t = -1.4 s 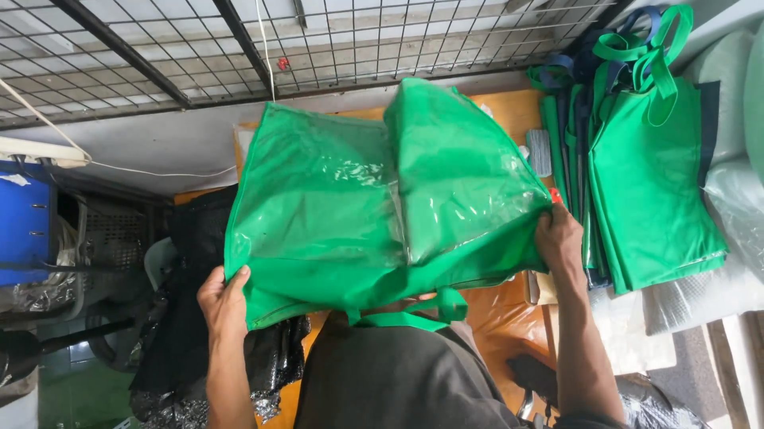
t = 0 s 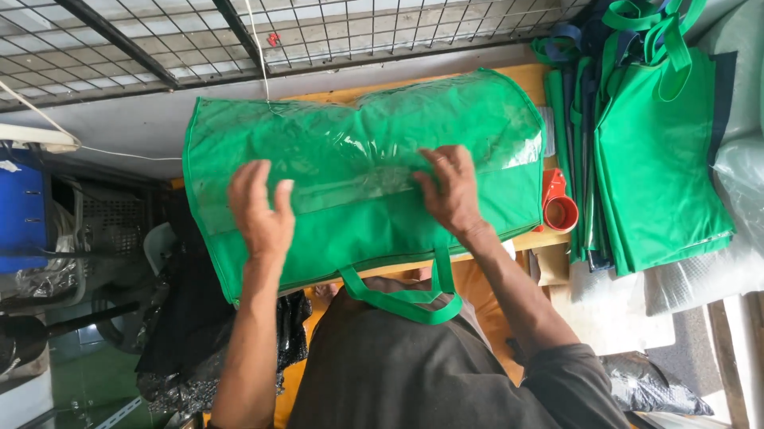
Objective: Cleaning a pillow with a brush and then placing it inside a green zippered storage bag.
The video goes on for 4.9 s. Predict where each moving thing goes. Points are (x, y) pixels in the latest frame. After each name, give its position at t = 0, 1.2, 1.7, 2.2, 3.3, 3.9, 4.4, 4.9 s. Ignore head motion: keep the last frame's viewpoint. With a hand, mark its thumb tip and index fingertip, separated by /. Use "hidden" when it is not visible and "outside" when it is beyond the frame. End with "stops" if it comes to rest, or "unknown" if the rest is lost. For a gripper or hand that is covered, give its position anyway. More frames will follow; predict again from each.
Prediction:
left hand: (288, 180)/(267, 161) (368, 213)/(347, 174) (368, 214)/(346, 172) (364, 213)/(345, 174) (368, 189)/(363, 189) (370, 195)/(364, 190) (362, 193)/(362, 182) (363, 186)/(366, 179)
right hand: (415, 171)/(422, 149) (368, 198)/(365, 183) (379, 177)/(376, 169) (366, 191)/(343, 179) (407, 174)/(410, 174) stops

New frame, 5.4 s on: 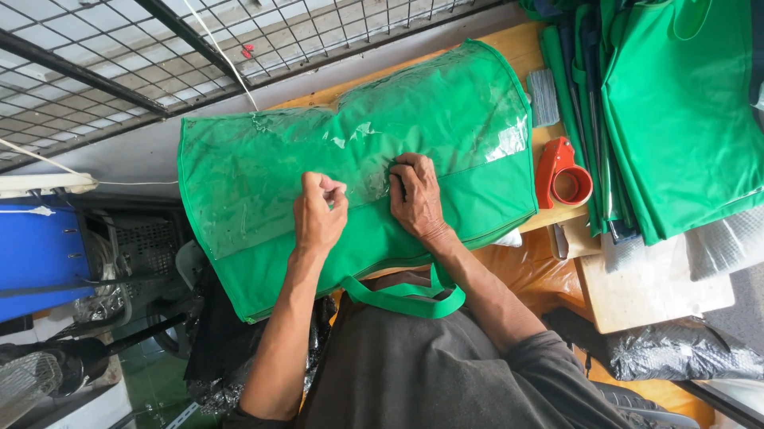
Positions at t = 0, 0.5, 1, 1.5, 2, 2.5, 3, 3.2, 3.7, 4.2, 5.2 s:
green zippered storage bag with clear window: (361, 180) (361, 180) (361, 180) (361, 180) (361, 180) (361, 180) (344, 185) (346, 186) (360, 176) stops
small scrap of clear tape: hidden hidden hidden hidden hidden hidden hidden hidden hidden (502, 142) (628, 131)
left hand: (339, 193)/(329, 186) (353, 189)/(352, 181) (360, 208)/(354, 199) (364, 218)/(327, 186) (363, 222)/(324, 185) (367, 227)/(324, 186) (365, 207)/(325, 179) (422, 171)/(384, 128) (502, 145)/(495, 117) (502, 146)/(496, 113) (501, 146)/(494, 105)
right hand: (391, 173)/(394, 173) (391, 174)/(394, 174) (392, 173)/(394, 173) (342, 197)/(364, 172) (351, 191)/(348, 175) (350, 218)/(354, 210) (503, 130)/(520, 134) (507, 132)/(519, 135) (525, 133)/(524, 143) (497, 139)/(504, 149) (638, 126)/(645, 122)

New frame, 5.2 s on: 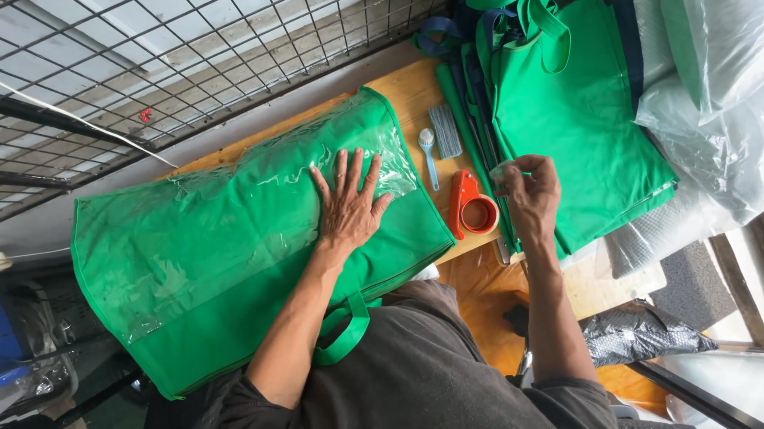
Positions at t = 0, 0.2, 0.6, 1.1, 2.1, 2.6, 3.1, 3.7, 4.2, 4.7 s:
small scrap of clear tape: (501, 172) (470, 193) (390, 197) (352, 141) (358, 134) stops
left hand: (391, 194)/(379, 156) (390, 190)/(373, 160) (388, 202)/(389, 196) (352, 143)/(351, 142) (356, 134)/(362, 137) (357, 129)/(365, 129) (354, 129)/(363, 131) (353, 129)/(363, 128) (353, 131)/(363, 131) (351, 134)/(360, 135)
right hand: (508, 168)/(515, 162) (480, 188)/(480, 180) (395, 195)/(397, 195) (372, 143)/(384, 131) (370, 140)/(381, 130) (373, 131)/(374, 131) (368, 139)/(377, 134) (376, 138)/(384, 137) (381, 137)/(385, 144) (407, 141)/(405, 150)

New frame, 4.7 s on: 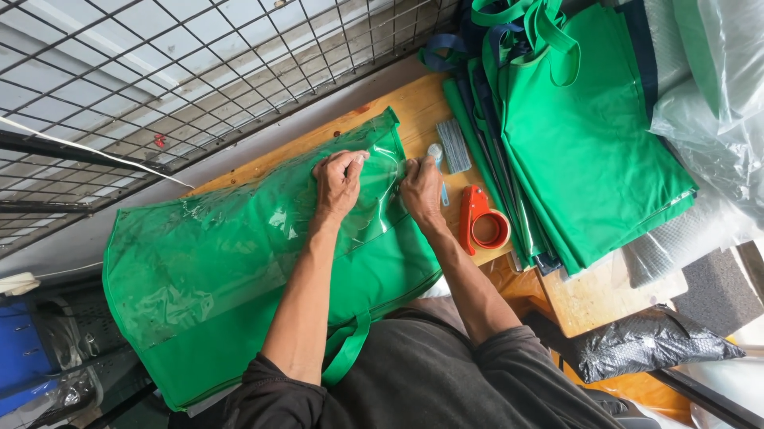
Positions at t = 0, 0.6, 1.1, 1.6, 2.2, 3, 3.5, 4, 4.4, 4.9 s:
small scrap of clear tape: (363, 156) (359, 148) (359, 232) (289, 329) (224, 387) (225, 395) (261, 392) hidden hidden hidden
left hand: (359, 155)/(369, 155) (378, 162)/(362, 142) (363, 233)/(357, 222) (286, 341)/(281, 331) (217, 406)/(236, 371) (225, 383)/(239, 391) (258, 400)/(256, 384) (238, 418)/outside outside outside
right hand: (415, 160)/(414, 168) (439, 154)/(431, 161) (366, 236)/(358, 235) (294, 323)/(294, 313) (218, 398)/(219, 389) (210, 413)/(220, 390) outside/(230, 414) (268, 318)/(268, 314) (267, 278)/(257, 269) (261, 281)/(265, 281)

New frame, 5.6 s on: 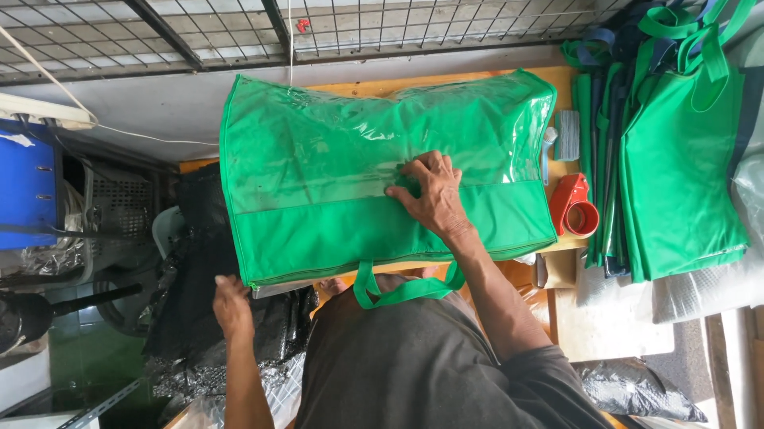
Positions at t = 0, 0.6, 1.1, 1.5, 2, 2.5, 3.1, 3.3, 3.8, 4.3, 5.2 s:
green zippered storage bag with clear window: (386, 179) (391, 180) (391, 179) (389, 178) (388, 178) (389, 177) (386, 173) (388, 175) (389, 175) (401, 166) (409, 148)
left hand: (217, 278)/(235, 280) (264, 220)/(248, 219) (262, 222)/(239, 208) (265, 224)/(245, 212) (265, 223)/(250, 216) (261, 223)/(248, 220) (372, 291)/(370, 262) (375, 333)/(366, 253) (362, 235)/(360, 233) (359, 168)/(357, 156) (270, 209)/(240, 202)
right hand: (389, 192)/(406, 178) (408, 172)/(414, 175) (394, 182)/(405, 184) (394, 184)/(406, 183) (394, 189)/(403, 186) (403, 179)/(404, 178) (436, 296)/(436, 280) (454, 251)/(446, 241) (477, 196)/(513, 166) (436, 241)/(455, 204) (503, 189)/(518, 213)

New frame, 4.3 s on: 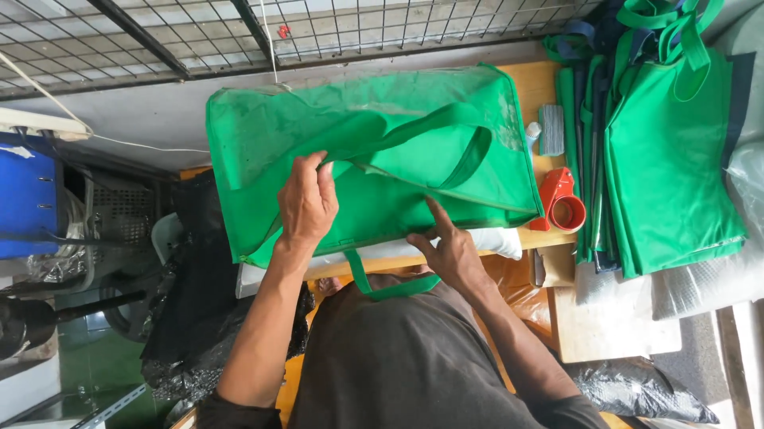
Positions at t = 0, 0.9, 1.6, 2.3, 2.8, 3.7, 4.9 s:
green zippered storage bag with clear window: (372, 164) (384, 147) (371, 136) (367, 61) (358, 69) (360, 86) (356, 89)
white plastic-wrapped pillow: (382, 254) (382, 254) (382, 254) (382, 254) (382, 254) (377, 154) (373, 172)
left hand: (326, 167)/(324, 155) (249, 211)/(217, 204) (213, 210)/(205, 211) (216, 76)/(216, 73) (244, 84)/(238, 82) (254, 124)/(252, 117) (237, 153)/(234, 141)
right hand: (410, 238)/(429, 201) (480, 185)/(497, 208) (499, 141)/(491, 137) (496, 65)/(495, 57) (486, 79)/(485, 93) (489, 89)/(494, 109) (478, 107)/(489, 121)

